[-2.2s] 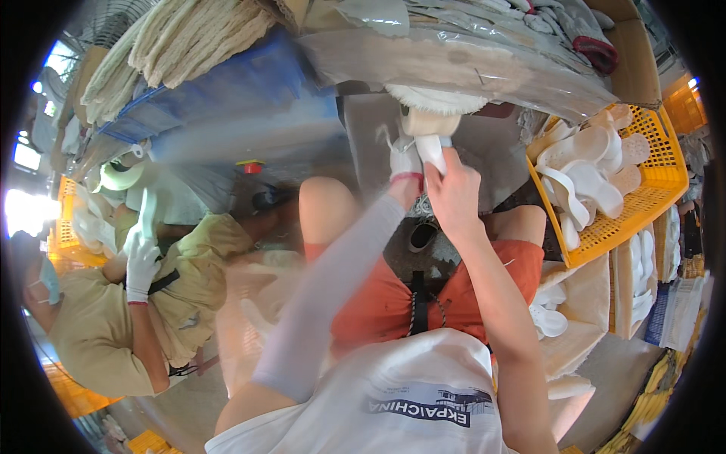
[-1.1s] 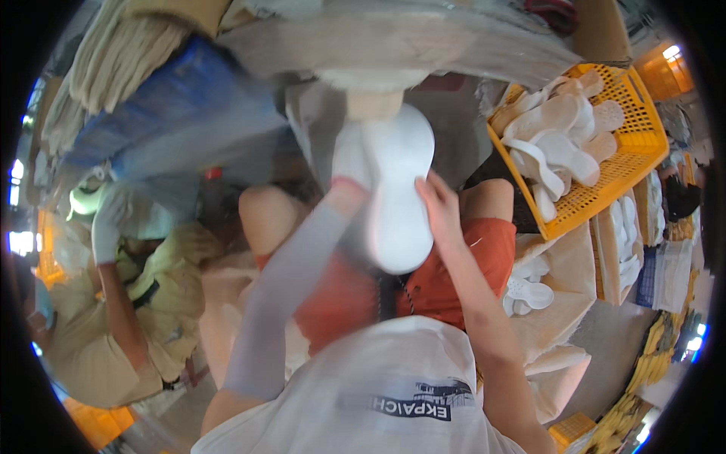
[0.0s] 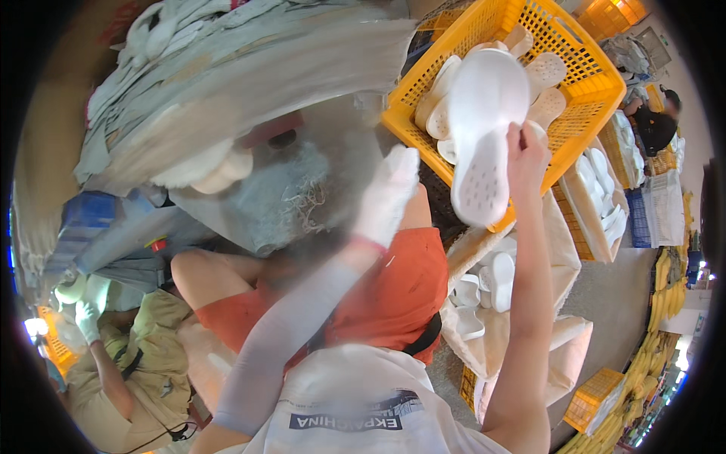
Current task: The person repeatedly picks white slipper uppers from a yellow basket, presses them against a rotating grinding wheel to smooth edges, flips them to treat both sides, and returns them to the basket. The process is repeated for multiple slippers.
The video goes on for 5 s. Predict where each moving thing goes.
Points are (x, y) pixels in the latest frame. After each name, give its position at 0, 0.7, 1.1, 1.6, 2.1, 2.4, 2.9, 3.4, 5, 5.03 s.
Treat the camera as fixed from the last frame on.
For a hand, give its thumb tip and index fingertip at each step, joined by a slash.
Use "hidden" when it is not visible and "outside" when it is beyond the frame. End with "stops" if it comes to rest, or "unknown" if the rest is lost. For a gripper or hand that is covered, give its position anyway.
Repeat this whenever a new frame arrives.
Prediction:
white slipper sole: (485, 136) (329, 154) (295, 191) (331, 212) (336, 165) (333, 163) (310, 162) (278, 184) (315, 221) (309, 220)
left hand: (403, 157)/(418, 158) (326, 153)/(316, 142) (286, 172)/(282, 177) (315, 175)/(319, 171) (304, 146)/(323, 142) (309, 148)/(311, 136) (276, 150)/(286, 151) (277, 197)/(264, 189) (282, 185)/(313, 190) (278, 184)/(309, 188)
right hand: (511, 135)/(512, 132) (323, 184)/(361, 139) (297, 151)/(316, 127) (332, 232)/(341, 184) (312, 227)/(341, 171) (325, 216)/(334, 168) (312, 192)/(308, 150) (302, 153)/(298, 141) (339, 283)/(342, 261) (329, 286)/(331, 262)

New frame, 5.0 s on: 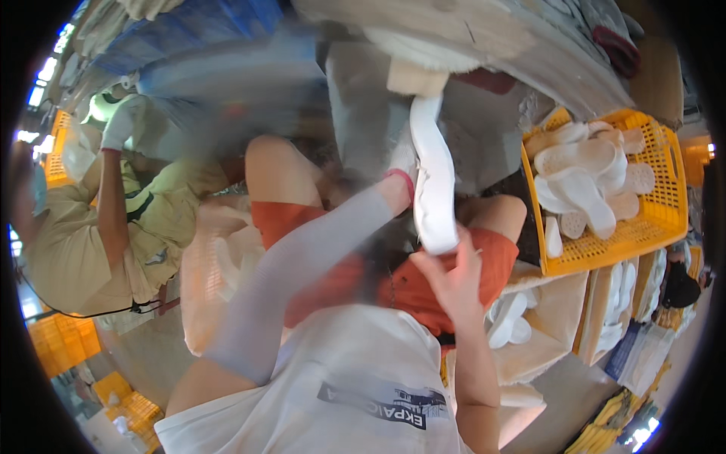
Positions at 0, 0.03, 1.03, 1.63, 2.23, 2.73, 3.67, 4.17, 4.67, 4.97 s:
white slipper sole: (433, 176) (430, 172) (420, 168) (428, 133) (427, 147) (413, 118) (415, 178) (408, 192) (452, 213) (413, 183)
left hand: (417, 127)/(441, 149) (413, 124)/(439, 144) (403, 111)/(426, 123) (407, 99)/(427, 106) (401, 97)/(420, 103) (404, 106)/(421, 111) (425, 123)/(423, 110) (408, 127)/(417, 117) (436, 154)/(443, 124) (409, 128)/(418, 129)
right hand: (443, 243)/(452, 224) (433, 240)/(446, 220) (398, 202)/(420, 186) (402, 133)/(425, 129) (417, 163)/(429, 148) (409, 121)/(422, 120) (435, 177)/(409, 171) (415, 216)/(427, 187) (464, 242)/(475, 203) (428, 188)/(441, 174)

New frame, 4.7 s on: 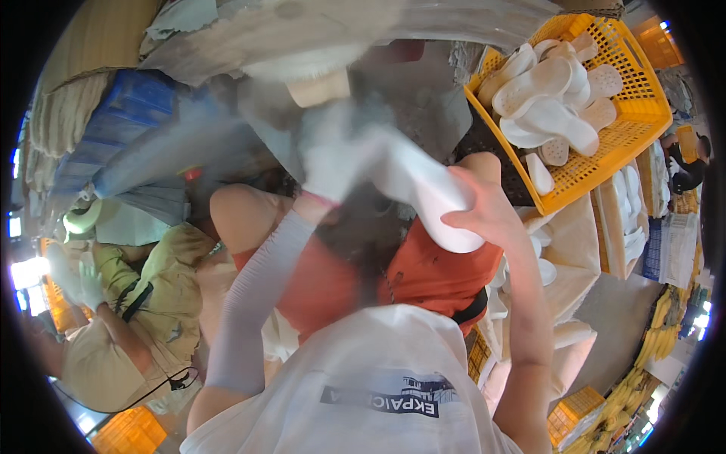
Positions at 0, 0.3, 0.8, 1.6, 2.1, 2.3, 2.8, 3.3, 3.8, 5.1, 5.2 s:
white slipper sole: (425, 191) (379, 177) (355, 164) (545, 250) stops
white slipper sole: (539, 174) (539, 174) (539, 174) (554, 165) (423, 146) (420, 103) (368, 133) (412, 155) (417, 113) (353, 155) (370, 156)
left hand: (376, 146)/(372, 113) (342, 131)/(354, 126) (302, 100)/(317, 94) (509, 140)/(504, 143) (423, 126)/(424, 120) (418, 109)/(408, 94) (366, 118)/(357, 107) (406, 127)/(403, 120) (385, 93)/(397, 85) (358, 140)/(349, 143) (359, 130)/(364, 135)
right hand: (439, 220)/(437, 176) (381, 182)/(393, 160) (349, 149)/(353, 145) (567, 170)/(571, 168) (453, 196)/(484, 148) (433, 135)/(471, 98) (390, 95)/(407, 83) (425, 171)/(449, 126) (411, 167)/(450, 120) (385, 98)/(394, 83) (373, 105)/(388, 83)

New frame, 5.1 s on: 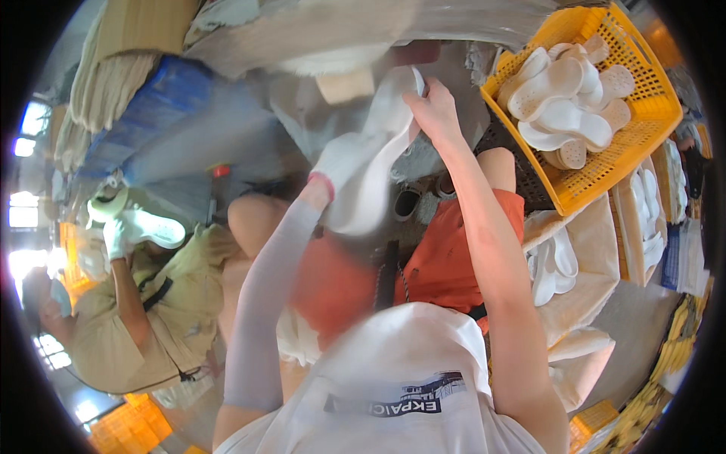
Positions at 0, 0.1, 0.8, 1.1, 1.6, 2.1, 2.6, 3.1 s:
white slipper sole: (378, 153) (394, 155) (446, 139) (436, 141) (373, 131) (391, 105) (396, 128) (394, 176)
left hand: (383, 137)/(374, 143) (383, 129)/(388, 135) (408, 93)/(434, 102) (397, 94)/(430, 107) (343, 104)/(378, 105) (358, 105)/(387, 105) (362, 102)/(384, 103) (367, 126)/(388, 125)
right hand: (407, 99)/(415, 85) (396, 105)/(410, 86) (443, 198)/(459, 175) (445, 207)/(455, 180) (361, 171)/(372, 148) (375, 126)/(388, 106) (381, 157)/(388, 139) (399, 232)/(407, 211)

